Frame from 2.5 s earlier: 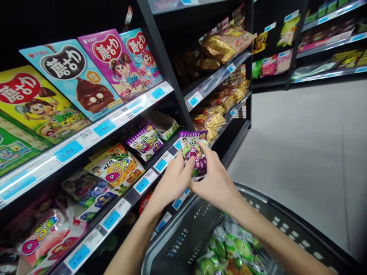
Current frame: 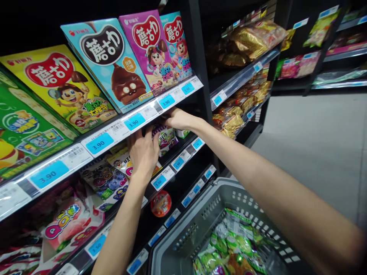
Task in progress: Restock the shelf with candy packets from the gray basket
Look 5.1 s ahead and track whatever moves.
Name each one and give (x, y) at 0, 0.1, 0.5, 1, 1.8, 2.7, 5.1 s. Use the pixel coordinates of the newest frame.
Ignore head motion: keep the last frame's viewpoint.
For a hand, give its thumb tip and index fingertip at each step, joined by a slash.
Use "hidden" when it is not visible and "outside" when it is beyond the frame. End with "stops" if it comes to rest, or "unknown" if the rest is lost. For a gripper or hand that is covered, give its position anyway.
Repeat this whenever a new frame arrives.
green apple candy packet: hidden hidden hidden hidden (236, 234) outside hidden
left hand: (158, 133)/(153, 126) (160, 134)/(155, 127) (156, 131)/(155, 127) (164, 132)/(161, 124) outside outside/(210, 265) (204, 141)/(204, 128)
right hand: (162, 122)/(161, 117) (163, 123)/(162, 118) (167, 125)/(163, 124) (224, 142)/(213, 138) (263, 254)/(254, 239) (213, 260)/outside unknown

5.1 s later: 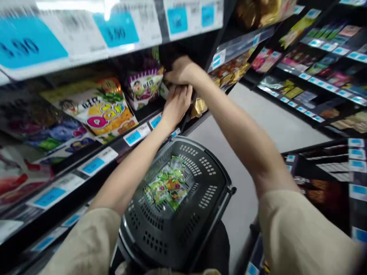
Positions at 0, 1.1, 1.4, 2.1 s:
green apple candy packet: hidden (175, 171) (188, 166) (211, 127)
left hand: (186, 105)/(190, 90) (184, 106)/(190, 85) (196, 113)/(205, 100) (203, 143)/(204, 129)

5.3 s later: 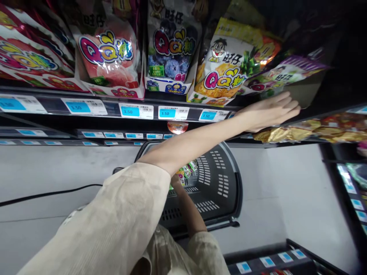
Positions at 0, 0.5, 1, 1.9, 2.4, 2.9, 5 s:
yellow pineapple candy packet: hidden (177, 188) (267, 228) (356, 177) (273, 53) (218, 66) (229, 68)
left hand: (274, 118)/(287, 107) (272, 122)/(298, 115) (221, 213)/(253, 171) (223, 112)/(227, 95) (214, 114)/(224, 95) (219, 115)/(220, 100) (202, 116)/(227, 100)

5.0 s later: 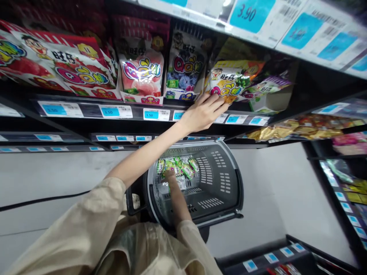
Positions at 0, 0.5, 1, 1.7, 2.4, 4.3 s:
green apple candy packet: hidden (178, 166) (217, 163) (249, 179) (306, 88) hidden
left hand: (209, 118)/(227, 105) (214, 121)/(224, 118) (212, 175)/(215, 159) (240, 186)/(253, 183) (269, 116)/(274, 112) (263, 119)/(281, 112)

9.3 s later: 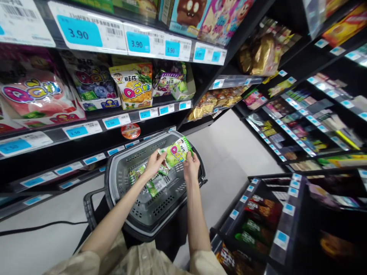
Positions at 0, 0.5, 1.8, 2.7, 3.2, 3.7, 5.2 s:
green apple candy packet: (176, 153) (195, 150) (208, 89) (190, 74) (184, 73) hidden hidden
left hand: (167, 153)/(164, 157) (187, 162)/(189, 163) (188, 102)/(188, 97) (188, 101)/(188, 97) (187, 103)/(186, 99) (187, 107)/(191, 98) (185, 105)/(186, 99)
right hand: (188, 152)/(188, 152) (203, 149)/(185, 147) (199, 88)/(212, 78) (187, 80)/(186, 84) (179, 82)/(178, 81) unknown

